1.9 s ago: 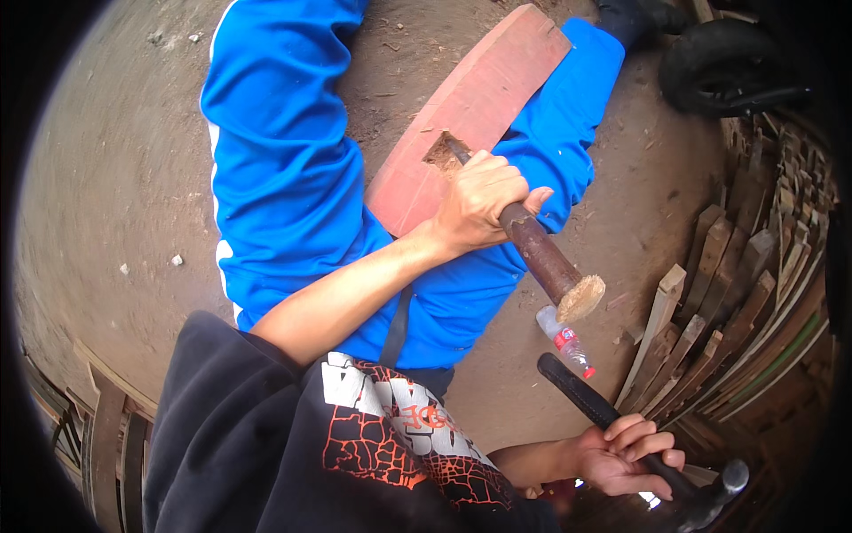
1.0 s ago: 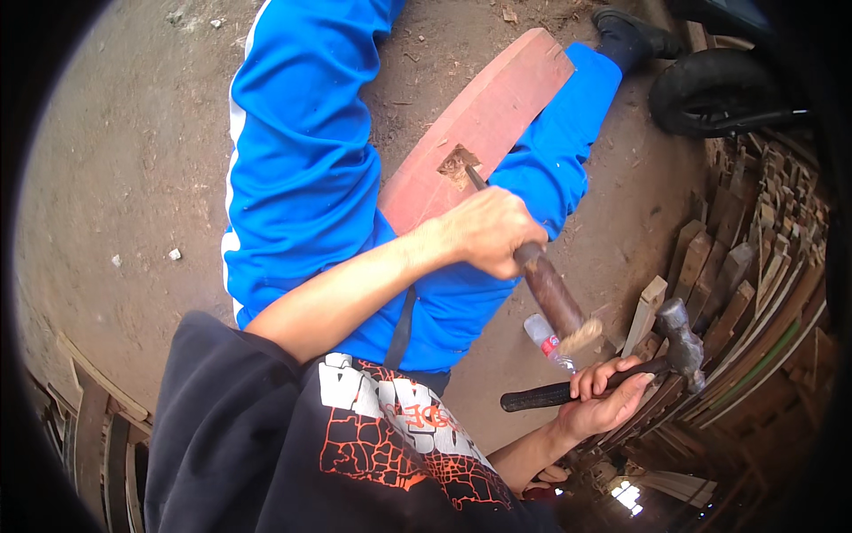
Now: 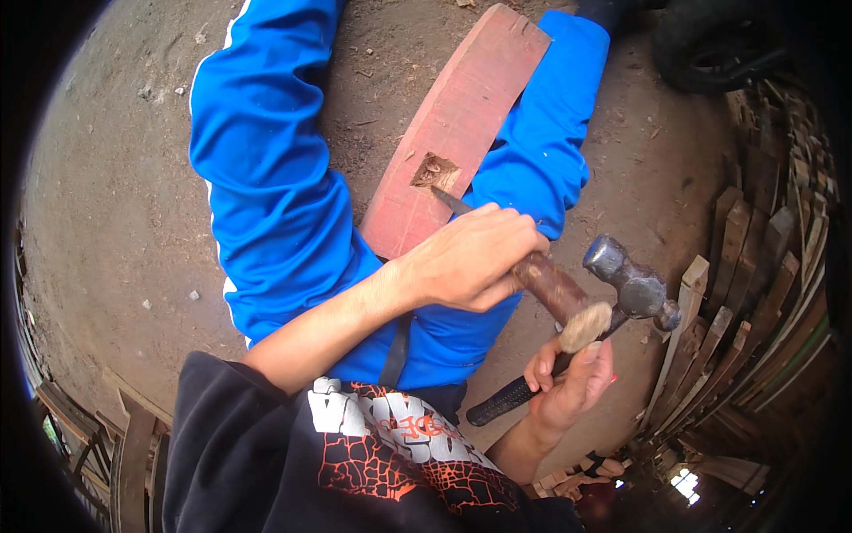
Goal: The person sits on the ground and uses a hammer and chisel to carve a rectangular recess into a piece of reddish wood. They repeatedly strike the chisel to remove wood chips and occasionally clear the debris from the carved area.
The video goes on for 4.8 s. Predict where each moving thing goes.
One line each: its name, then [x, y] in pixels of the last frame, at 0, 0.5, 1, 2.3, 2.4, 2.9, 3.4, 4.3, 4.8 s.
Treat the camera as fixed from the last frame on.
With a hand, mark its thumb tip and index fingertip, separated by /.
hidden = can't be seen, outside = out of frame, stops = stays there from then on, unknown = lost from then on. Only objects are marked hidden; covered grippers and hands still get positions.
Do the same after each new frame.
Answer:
wooden-handled chisel: [522, 264] [539, 222] [550, 160] [550, 154] [559, 158] [558, 153] [549, 153] [523, 108] [542, 230]
ball-peen hammer: [586, 341] [624, 342] [714, 378] [720, 279] [751, 287] [780, 294] [722, 308] [662, 318] [636, 333]
left hand: [515, 279]/[534, 256] [558, 241]/[548, 208] [572, 178]/[560, 147] [572, 167]/[556, 142] [579, 170]/[563, 145] [569, 161]/[557, 155] [559, 154]/[546, 152] [542, 114]/[532, 109] [553, 233]/[550, 217]
right hand: [597, 346]/[573, 322] [661, 341]/[616, 333] [760, 392]/[733, 362] [739, 226]/[716, 270] [786, 241]/[759, 274] [814, 253]/[783, 273] [755, 308]/[727, 287] [633, 332]/[645, 303] [627, 347]/[623, 313]

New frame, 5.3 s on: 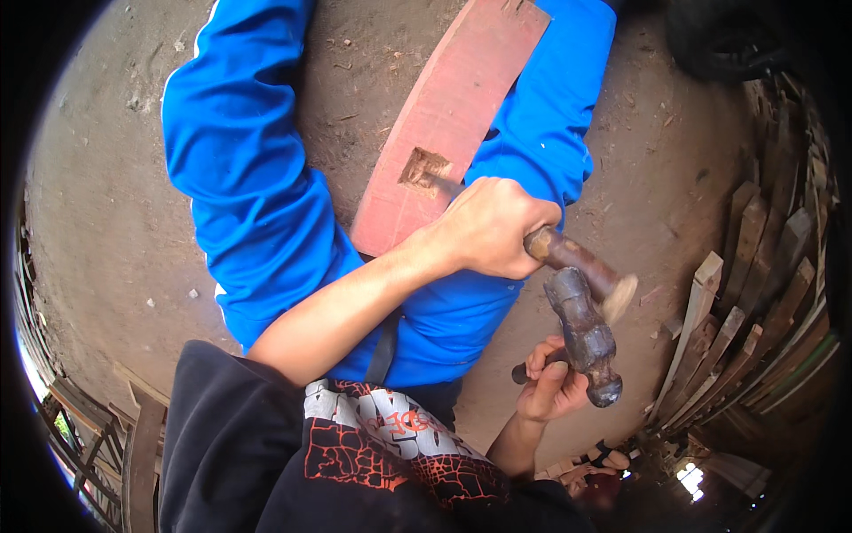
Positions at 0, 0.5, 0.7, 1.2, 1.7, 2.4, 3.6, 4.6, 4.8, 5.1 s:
reddish wooden block: [447, 120] [447, 120] [447, 120] [447, 120] [449, 127] [459, 109] [340, 61] [346, 65] [344, 67] [358, 67]
wooden-handled chisel: [532, 240] [527, 280] [522, 289] [489, 290] [480, 284] [494, 270] [507, 263] [499, 246] stops
ball-peen hammer: [570, 352] [567, 345] [558, 349] [474, 330] [454, 312] [485, 287] [530, 288] [508, 269] stops
left hand: [535, 247]/[539, 233] [529, 285]/[531, 272] [522, 296]/[529, 281] [488, 298]/[485, 284] [376, 196]/[378, 126] [432, 233]/[393, 158] [345, 180]/[286, 107] [353, 182]/[289, 141] [348, 179]/[288, 144] [356, 181]/[297, 149]
right hand: [557, 364]/[561, 339] [515, 351]/[579, 320] [538, 352]/[589, 328] [455, 347]/[518, 296] [472, 318]/[504, 288] [510, 307]/[518, 277] [553, 291]/[536, 265] [536, 272]/[524, 247] stops

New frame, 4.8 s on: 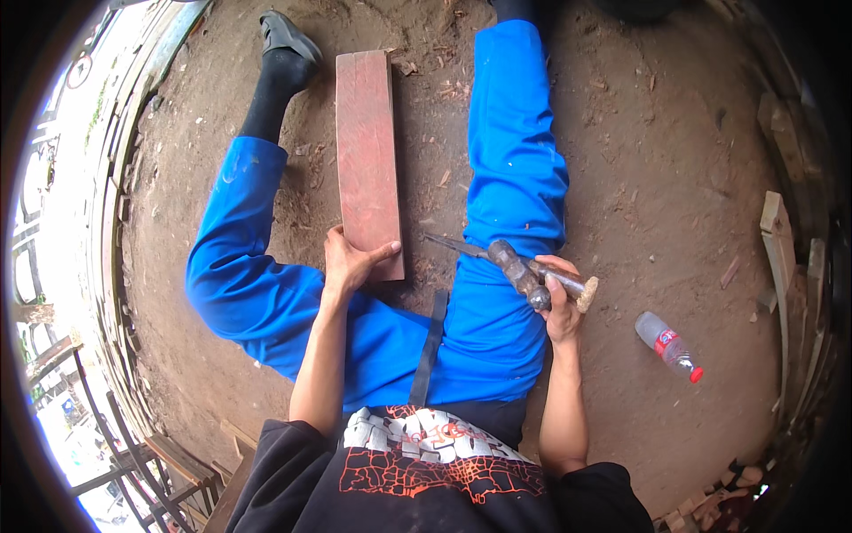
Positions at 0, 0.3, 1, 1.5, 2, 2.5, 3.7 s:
reddish wooden block: [369, 163] [376, 160] [417, 150] [406, 148] [369, 129] [362, 126] [372, 151]
ball-peen hammer: [528, 280] [528, 279] [544, 272] [543, 271] [536, 266] [533, 267] [532, 276]
left hand: [393, 245]/[346, 230] [397, 244]/[350, 231] [405, 253]/[365, 203] [376, 251]/[345, 192] [324, 215]/[317, 183] [355, 179]/[319, 140] [377, 178]/[371, 174]

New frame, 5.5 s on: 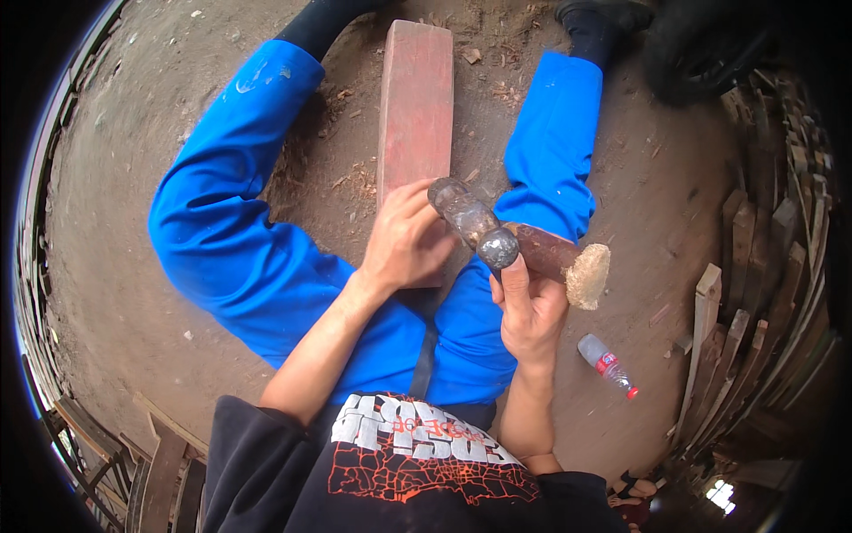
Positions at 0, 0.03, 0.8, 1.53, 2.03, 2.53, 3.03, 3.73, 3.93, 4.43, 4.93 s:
wooden-handled chisel: [511, 243] [513, 242] [497, 217] [508, 216] [513, 204] [536, 273] [500, 283] [487, 281] [481, 262] [481, 238] [499, 242]
ball-peen hammer: [490, 243] [489, 242] [737, 416] [652, 379] [653, 350] [654, 372] [618, 347] [602, 343] [654, 382] [633, 400] [627, 398]
left hand: [456, 225]/[455, 208] [471, 230]/[470, 210] [493, 188]/[467, 215] [498, 197]/[486, 212] [505, 194]/[485, 213] [522, 274]/[518, 263] [481, 278]/[482, 263] [472, 271]/[463, 258] [465, 261]/[455, 244] [461, 236]/[446, 228] [478, 246]/[465, 230]
right hand: [510, 254]/[498, 248] [512, 252]/[497, 247] [785, 447]/[760, 417] [677, 387]/[647, 374] [669, 343]/[641, 340] [700, 359]/[665, 352] [581, 347]/[610, 337] [570, 343]/[592, 335] [686, 396]/[643, 381] [629, 430]/[630, 389] [626, 396]/[610, 395]

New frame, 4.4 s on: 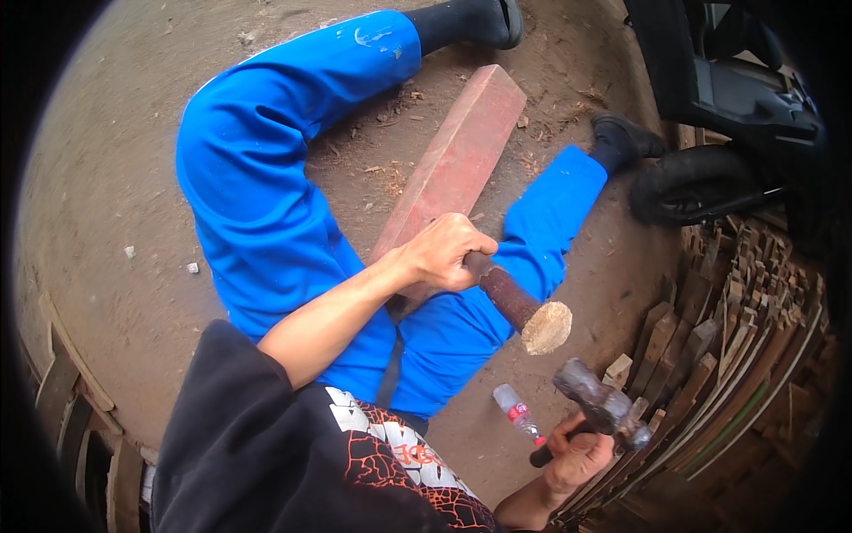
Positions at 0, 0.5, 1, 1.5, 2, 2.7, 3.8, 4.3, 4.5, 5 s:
reddish wooden block: [449, 176] [449, 176] [449, 176] [449, 176] [421, 170] [409, 158] [419, 165] [445, 174] [443, 173] [431, 168]
wooden-handled chisel: [487, 273] [497, 281] [501, 345] [478, 350] [456, 318] [452, 317] [451, 319] [455, 315] stops
ball-peen hammer: [586, 424] [584, 420] [541, 425] [504, 394] [484, 371] [481, 360] stops
left hand: [469, 265]/[462, 254] [477, 278]/[472, 261] [486, 337]/[487, 325] [478, 305]/[491, 284] [408, 232]/[381, 195] [410, 204]/[371, 186] [425, 212]/[383, 191] [451, 231]/[425, 193] [449, 228]/[420, 192] [440, 217]/[413, 187]
right hand: [587, 441]/[578, 418] [589, 416]/[565, 419] [587, 420]/[554, 403] [489, 403]/[494, 389] [485, 375]/[476, 363] [485, 366]/[473, 357] [489, 364]/[473, 356] stops

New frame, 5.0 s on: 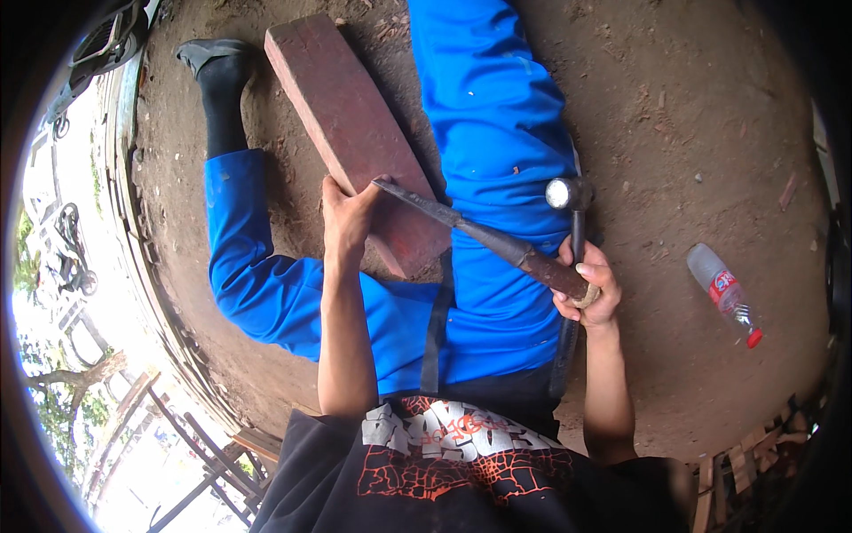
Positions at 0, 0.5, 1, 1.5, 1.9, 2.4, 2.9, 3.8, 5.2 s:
reddish wooden block: [357, 144] [350, 109] [369, 131] [370, 139] [359, 154] [376, 149] [391, 145] [379, 141] [345, 174]
wooden-handled chisel: [490, 239] [495, 241] [518, 234] [558, 217] [578, 210] [586, 202] [583, 205] [444, 267] [406, 192]
ball-peen hammer: [576, 260] [579, 264] [590, 274] [607, 277] [610, 286] [621, 304] [619, 309] [508, 307] hidden
left hand: [383, 176]/[358, 175] [348, 196]/[302, 165] [376, 205]/[330, 172] [368, 187]/[343, 168] [401, 236]/[340, 185] [437, 253]/[397, 190] [447, 251]/[424, 195] [413, 223]/[343, 199] [414, 199]/[400, 184]
right hand: [585, 264]/[569, 259] [594, 262]/[577, 256] [615, 257]/[593, 256] [641, 248]/[603, 237] [647, 238]/[604, 239] [659, 238]/[614, 240] [658, 244]/[618, 247] [499, 338]/[511, 298] unknown

